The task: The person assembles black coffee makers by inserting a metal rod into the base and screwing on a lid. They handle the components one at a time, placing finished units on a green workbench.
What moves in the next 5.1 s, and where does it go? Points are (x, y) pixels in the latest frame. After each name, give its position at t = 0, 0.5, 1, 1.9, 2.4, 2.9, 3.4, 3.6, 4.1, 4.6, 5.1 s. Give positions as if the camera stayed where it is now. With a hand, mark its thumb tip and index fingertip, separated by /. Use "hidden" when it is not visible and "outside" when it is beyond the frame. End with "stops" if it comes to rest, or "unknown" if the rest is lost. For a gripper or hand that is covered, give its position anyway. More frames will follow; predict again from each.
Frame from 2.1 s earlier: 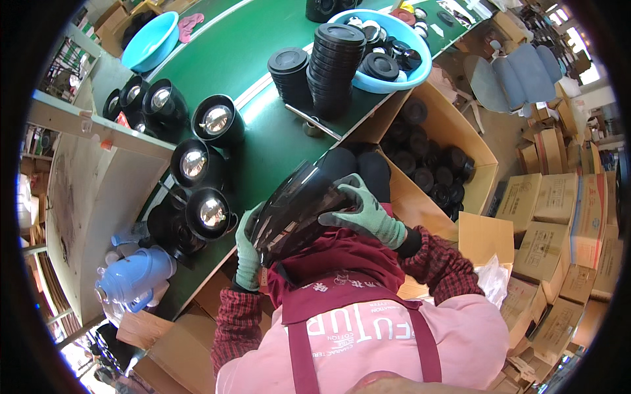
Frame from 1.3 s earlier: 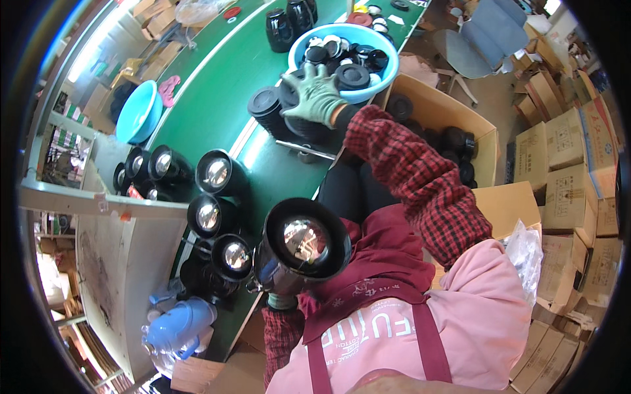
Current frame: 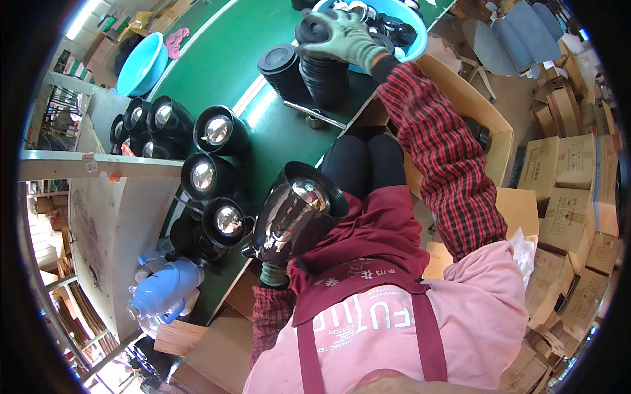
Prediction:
black thermos jug: (295, 214) (299, 207) (309, 215) (311, 223) (323, 227) (326, 225) (389, 202) (395, 215) (394, 222) (430, 214) (447, 225)
round black screw-on base lid: (317, 30) (339, 178) (359, 186) (370, 201) (373, 208) (376, 209) hidden hidden hidden hidden hidden
left hand: (291, 237)/(281, 220) (292, 237)/(284, 217) (274, 227)/(266, 208) (287, 246)/(271, 215) (290, 241)/(284, 212) (290, 235)/(285, 211) (379, 252)/(373, 210) (389, 263)/(382, 233) (395, 269)/(383, 230) (353, 184)/(354, 173) (348, 161)/(348, 152)
right hand: (304, 51)/(309, 12) (339, 216)/(334, 149) (357, 198)/(342, 160) (368, 208)/(354, 172) (368, 191)/(344, 181) (386, 199)/(362, 175) (392, 208)/(399, 181) (394, 213)/(392, 188) (393, 217)/(385, 198) (420, 228)/(434, 205) (430, 237)/(451, 216)

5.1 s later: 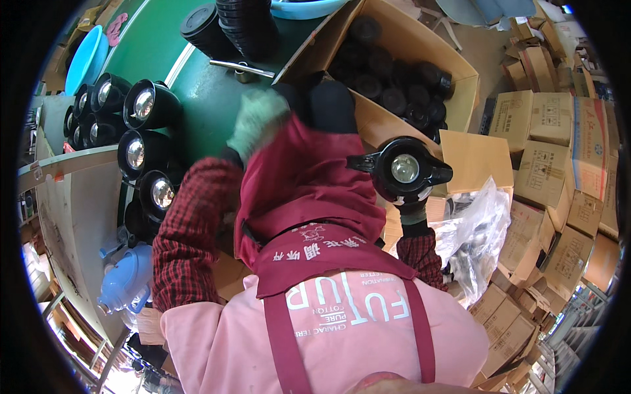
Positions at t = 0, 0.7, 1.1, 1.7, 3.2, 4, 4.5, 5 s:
black thermos jug: (404, 171) (388, 161) (308, 160) (299, 171) stops
round black screw-on base lid: hidden (439, 156) (312, 134) (302, 151) (302, 151) (302, 153) (301, 163) (305, 163)
metal T-handle wrench: (243, 71) (243, 71) (243, 71) (250, 76) (286, 134) (302, 123) (304, 132) (309, 130)
left hand: (279, 113)/(278, 103) (337, 93)/(342, 75) (302, 131)/(295, 88) (253, 123)/(226, 79) (294, 96)/(290, 80) (278, 138)/(290, 119) (291, 129)/(308, 121) (316, 124)/(329, 119)
right hand: (385, 186)/(407, 161) (435, 153)/(422, 127) (306, 120)/(298, 102) (283, 83)/(276, 71) (275, 92)/(274, 72) (327, 131)/(331, 123) (317, 153)/(328, 151) (294, 143)/(299, 154)

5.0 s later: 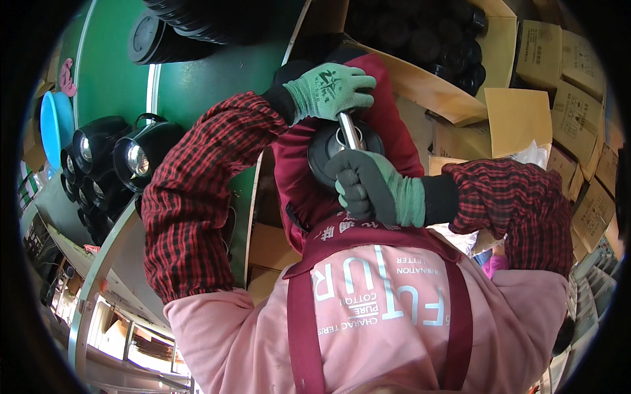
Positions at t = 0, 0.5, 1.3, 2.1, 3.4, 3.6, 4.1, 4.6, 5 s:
black thermos jug: (337, 184) (350, 183) (257, 154) (153, 155) (113, 44) (112, 38) stops
round black screw-on base lid: (345, 155) (351, 139) hidden hidden hidden hidden hidden hidden hidden
metal T-handle wrench: (350, 135) (399, 66) (217, 72) stops
black thermos jug: (99, 143) (99, 143) (99, 143) (99, 143) (60, 130) (85, 153) (277, 201) (297, 221) (286, 191)
left hand: (352, 110)/(367, 103) (350, 184)/(343, 134) (210, 172)/(228, 141) (258, 144)/(252, 133) (266, 128)/(253, 123) (249, 136)/(242, 125) (290, 218)/(278, 174) (289, 215)/(278, 179) (295, 207)/(279, 176)
right hand: (336, 159)/(346, 174) (406, 106)/(409, 110) (230, 85)/(222, 58) (204, 147)/(180, 119) (92, 111)/(72, 118) (139, 115)/(92, 102) (358, 227)/(341, 246) (361, 232)/(333, 219) (195, 33)/outside

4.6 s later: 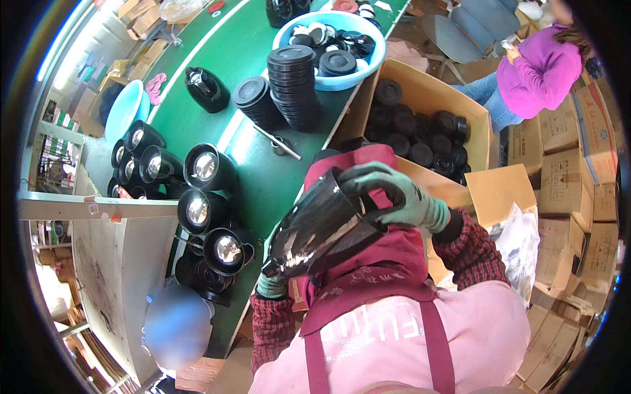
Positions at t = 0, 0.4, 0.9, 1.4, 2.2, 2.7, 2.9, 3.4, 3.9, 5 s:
black thermos jug: (320, 225) (308, 230) (287, 221) (272, 210) (313, 221) (318, 228) (320, 226) (328, 223) (326, 229) (363, 224)
round black screw-on base lid: (292, 56) (292, 56) (278, 72) (292, 73) (351, 187) (361, 198) (362, 192) (376, 192) (371, 199) hidden
left hand: (308, 251)/(304, 225) (313, 249)/(304, 224) (301, 248)/(285, 227) (287, 236)/(277, 219) (286, 257)/(271, 231) (289, 253)/(280, 228) (290, 256)/(281, 228) (298, 245)/(283, 215) (287, 265)/(267, 234) (386, 264)/(356, 233)
right hand: (367, 219)/(349, 189) (295, 96)/(288, 75) (264, 96)/(269, 56) (285, 111)/(275, 60) (347, 175)/(326, 166) (362, 179)/(335, 166) (364, 187)/(340, 166) (370, 174)/(350, 153) (373, 180)/(346, 161) (388, 184)/(356, 183)

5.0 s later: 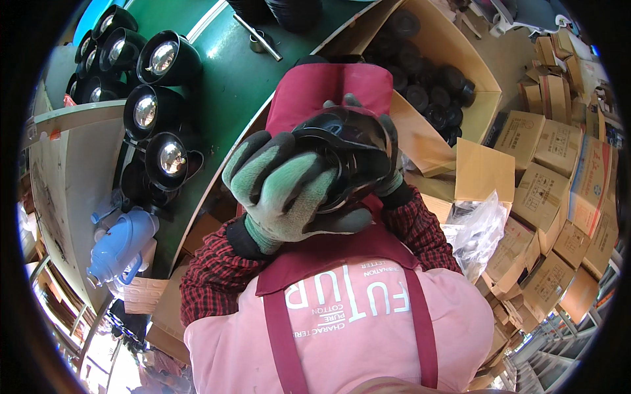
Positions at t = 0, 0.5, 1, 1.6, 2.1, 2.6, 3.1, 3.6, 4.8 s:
metal T-handle wrench: (257, 38) (257, 38) (257, 38) (257, 38) (251, 41) (344, 93) (350, 99) (325, 110) (334, 125)
black thermos jug: (342, 158) (356, 161) (356, 149) (377, 129) (322, 156) (336, 145) stops
round black screw-on base lid: hidden hidden hidden (419, 98) (324, 125) (336, 123) (340, 121) (327, 131) (329, 140)
left hand: (358, 218)/(332, 170) (374, 210)/(345, 159) (369, 200)/(346, 143) (317, 203)/(322, 175) (339, 163)/(331, 115) (335, 88)/(336, 66) (328, 101)/(334, 89) (323, 68)/(310, 48) (310, 145)/(324, 118)
right hand: (382, 117)/(343, 104) (358, 156)/(341, 130) (349, 153)/(339, 135) (405, 108)/(392, 82) (265, 58)/(279, 40) (361, 109)/(348, 87) (368, 91)/(352, 76) (325, 72)/(326, 59) (349, 147)/(357, 142)

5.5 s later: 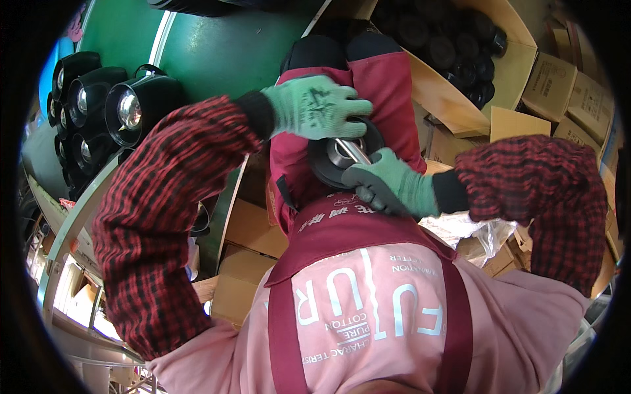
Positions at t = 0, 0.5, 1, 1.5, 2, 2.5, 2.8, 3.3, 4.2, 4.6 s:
metal T-handle wrench: (349, 150) (362, 110) (233, 33) (234, 40) stops
black thermos jug: (343, 182) (343, 182) (337, 176) (347, 173) (347, 173) (347, 173) (347, 173) (346, 144) (308, 160) (280, 201)
round black screw-on base lid: (345, 153) (352, 137) (335, 144) (347, 143) (347, 143) (347, 143) (350, 136) (371, 35) (209, 89) (209, 89)
left hand: (341, 131)/(356, 125) (329, 83)/(342, 40) (352, 162)/(330, 123) (207, 132)/(200, 100) (209, 115)/(212, 76) (238, 103)/(238, 64) (341, 142)/(325, 81) (343, 171)/(330, 140) (287, 178)/(269, 147) (250, 212)/(259, 169)
right hand: (342, 174)/(352, 183) (371, 131)/(372, 126) (240, 39)/(250, 25) (472, 65)/(460, 38) (473, 80)/(468, 49) (432, 86)/(421, 56) (365, 120)/(350, 82) (402, 44)/(390, 28) (340, 156)/(329, 102) (305, 164)/(278, 121)

